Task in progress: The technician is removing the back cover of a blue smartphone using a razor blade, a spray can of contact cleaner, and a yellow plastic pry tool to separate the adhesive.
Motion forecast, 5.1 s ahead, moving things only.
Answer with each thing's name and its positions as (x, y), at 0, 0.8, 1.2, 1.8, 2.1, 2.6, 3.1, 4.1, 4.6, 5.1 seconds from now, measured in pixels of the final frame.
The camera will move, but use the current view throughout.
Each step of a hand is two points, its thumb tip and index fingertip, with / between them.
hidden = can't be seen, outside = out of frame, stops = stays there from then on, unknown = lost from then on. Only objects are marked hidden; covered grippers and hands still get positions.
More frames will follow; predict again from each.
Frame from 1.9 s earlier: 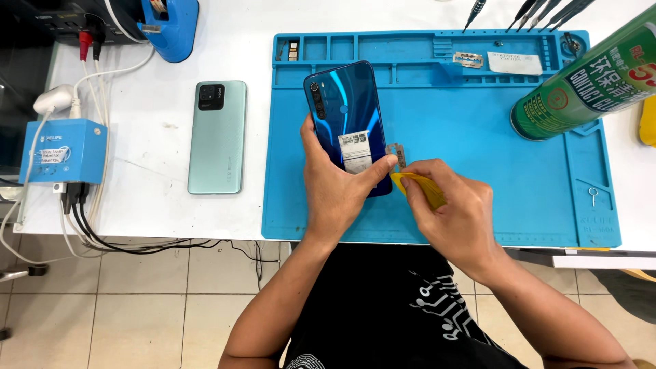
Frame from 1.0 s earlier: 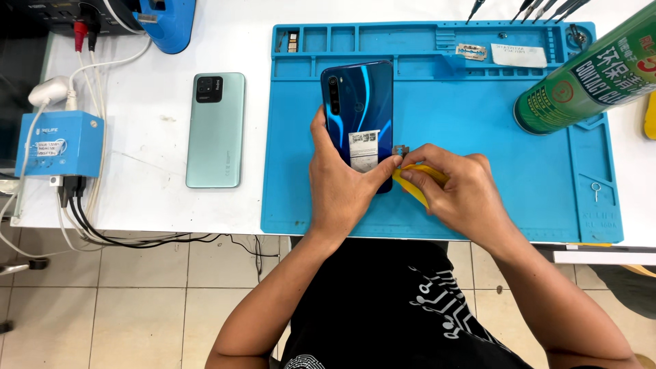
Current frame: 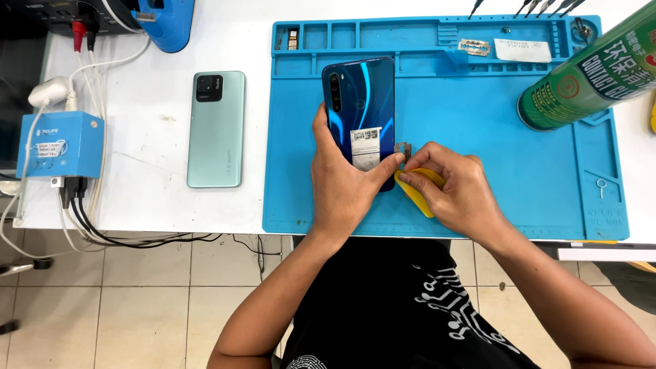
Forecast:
blue smartphone: (360, 123) (362, 122) (364, 122) (363, 122) (363, 122) (360, 123) (369, 135) (343, 141) (295, 204) (293, 185)
yellow plastic pry card: (421, 188) (420, 187) (421, 186) (419, 190) (418, 191) (419, 184) (439, 199) (415, 182) stops
double-edge razor blade: (403, 153) (404, 152) (404, 152) (404, 153) (404, 154) (403, 153) (411, 157) (440, 135) stops
green contact cleaner spray can: (600, 71) (600, 71) (600, 71) (600, 71) (600, 71) (600, 71) (600, 71) (600, 71) (501, 64) (536, 157)
left hand: (402, 154)/(326, 102) (404, 153)/(327, 102) (404, 153)/(328, 100) (404, 154)/(327, 102) (405, 153)/(328, 102) (399, 150)/(326, 101) (389, 147)/(338, 107) (359, 141)/(330, 120) (302, 198)/(271, 172) (269, 180)/(273, 152)
right hand: (402, 174)/(407, 172) (402, 174)/(406, 171) (403, 173)/(404, 170) (404, 176)/(409, 173) (401, 176)/(411, 175) (395, 182)/(417, 150) (410, 159)/(410, 168) (527, 98)/(528, 101) (470, 67)/outside (515, 163)/outside

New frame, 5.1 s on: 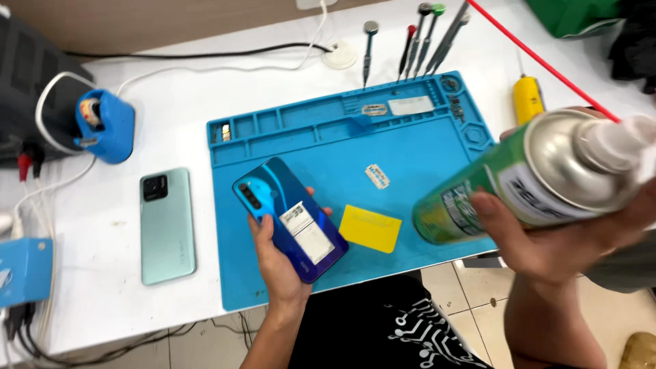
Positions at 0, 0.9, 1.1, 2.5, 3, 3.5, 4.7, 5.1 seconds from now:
blue smartphone: (291, 219) (319, 190) (319, 190) (320, 191) (320, 182) (330, 187) (337, 186) (335, 183)
yellow plastic pry card: (370, 229) (370, 229) (370, 229) (370, 229) (370, 229) (393, 235) (391, 242) (391, 244)
green contact cleaner spray can: (507, 190) (514, 319) (517, 320) (569, 185) (539, 190) stops
left hand: (268, 216)/(272, 189) (273, 186)/(330, 160) (274, 186)/(330, 160) (280, 189)/(326, 159) (283, 175)/(335, 152) (300, 177)/(342, 162) (305, 174)/(350, 166) (304, 172)/(353, 159)
right hand: (492, 194)/outside (475, 308)/(489, 240) (477, 308)/(491, 236) (557, 181)/(648, 130) (490, 260)/(492, 202) (375, 224)/(377, 250) (375, 233)/(380, 260) (376, 231)/(382, 260)

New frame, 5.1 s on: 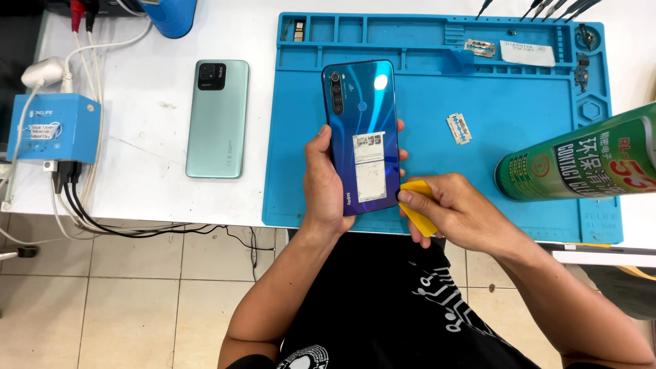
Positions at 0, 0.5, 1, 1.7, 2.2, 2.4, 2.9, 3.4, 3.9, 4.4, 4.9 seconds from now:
blue smartphone: (362, 137) (356, 130) (344, 137) (346, 136) (340, 135) (350, 135) (349, 137) (352, 140) (342, 141) (353, 139) (352, 140)
left hand: (329, 122)/(384, 112) (320, 121)/(378, 101) (312, 143)/(354, 103) (312, 143)/(356, 103) (301, 144)/(363, 109) (313, 136)/(378, 114) (312, 144)/(377, 113) (311, 144)/(383, 121) (306, 156)/(373, 122) (316, 144)/(382, 119) (314, 147)/(384, 121)
right hand: (401, 194)/(404, 224) (405, 189)/(406, 230) (409, 185)/(406, 226) (403, 189)/(412, 227) (415, 190)/(399, 206) (407, 195)/(416, 223) (411, 195)/(410, 220) (407, 204)/(422, 230) (408, 197)/(400, 215) (405, 196)/(405, 222) (407, 202)/(410, 227)

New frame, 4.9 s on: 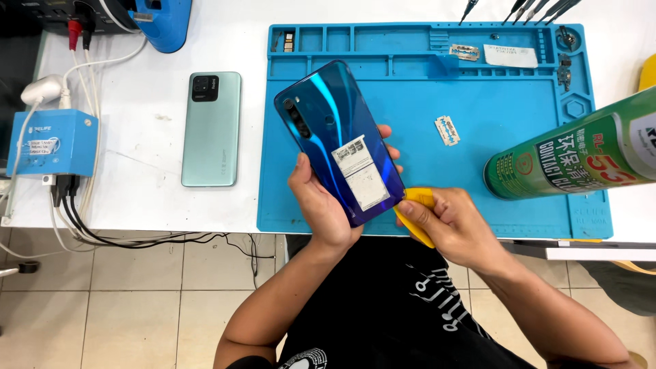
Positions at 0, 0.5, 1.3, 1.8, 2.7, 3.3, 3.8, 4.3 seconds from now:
yellow plastic pry card: (416, 214) (415, 214) (413, 213) (416, 209) (411, 210) (406, 212) (404, 214) (402, 217)
right hand: (398, 203)/(403, 228) (401, 199)/(395, 224) (396, 202)/(400, 229) (402, 207)/(390, 220) (391, 205)/(393, 227) (387, 201)/(382, 225) (385, 205)/(380, 228) (383, 207)/(379, 230)

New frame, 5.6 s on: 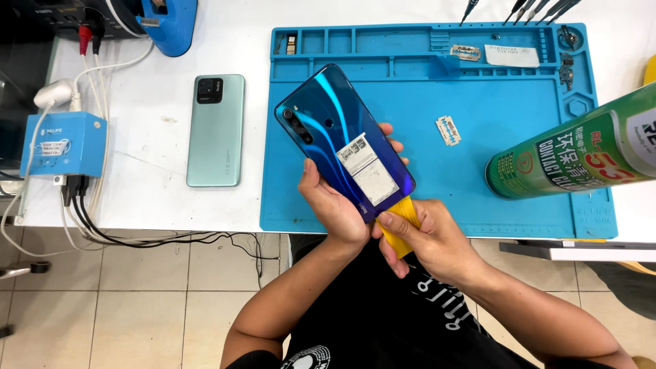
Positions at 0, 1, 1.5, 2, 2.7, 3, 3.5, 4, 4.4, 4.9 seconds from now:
blue smartphone: (345, 142) (356, 136) (363, 133) (361, 134) (354, 134) (352, 134) (360, 136) (363, 135) (360, 133) (356, 134)
yellow plastic pry card: (400, 225) (405, 225) (414, 225) (408, 227) (401, 226) (398, 225) (402, 228) stops
left hand: (310, 158)/(372, 127) (318, 144)/(373, 113) (328, 142)/(379, 109) (324, 149)/(385, 117) (319, 149)/(374, 115) (317, 150)/(373, 117) (323, 145)/(388, 121) (329, 145)/(370, 123) (331, 146)/(348, 121) (320, 148)/(379, 115)
right hand: (380, 216)/(377, 237) (380, 209)/(385, 244) (393, 205)/(384, 233) (390, 208)/(390, 240) (383, 208)/(382, 235) (380, 207)/(378, 236) (382, 212)/(389, 241) (386, 212)/(391, 241) (383, 211)/(387, 240) (383, 211)/(384, 242)

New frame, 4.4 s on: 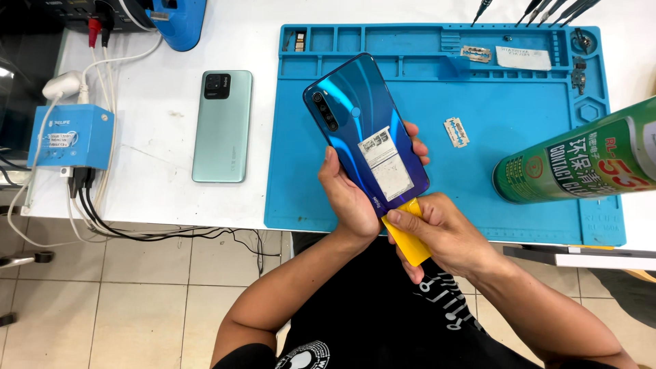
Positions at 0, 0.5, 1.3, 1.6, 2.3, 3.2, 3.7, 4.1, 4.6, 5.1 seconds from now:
blue smartphone: (367, 133) (364, 134) (391, 145) (387, 147) (385, 123) (354, 124) (357, 127) (365, 127) (367, 131) (379, 135)
yellow plastic pry card: (408, 231) (407, 231) (420, 234) (416, 235) (420, 217) (398, 210) (410, 210) (420, 208) (421, 216) (421, 227)
green contact cleaner spray can: (591, 157) (591, 157) (591, 157) (594, 149) (551, 295) (539, 292) (626, 147) (600, 147) stops
left hand: (338, 146)/(356, 121) (327, 147)/(387, 116) (356, 140)/(413, 119) (352, 142)/(404, 118) (345, 122)/(408, 98) (313, 124)/(371, 97) (313, 129)/(375, 102) (321, 130)/(379, 100) (325, 135)/(388, 104) (336, 135)/(409, 116)
right hand: (389, 212)/(392, 241) (389, 213)/(389, 243) outside (640, 139)/outside (520, 305)/(572, 233) (491, 302)/(532, 223) outside unknown

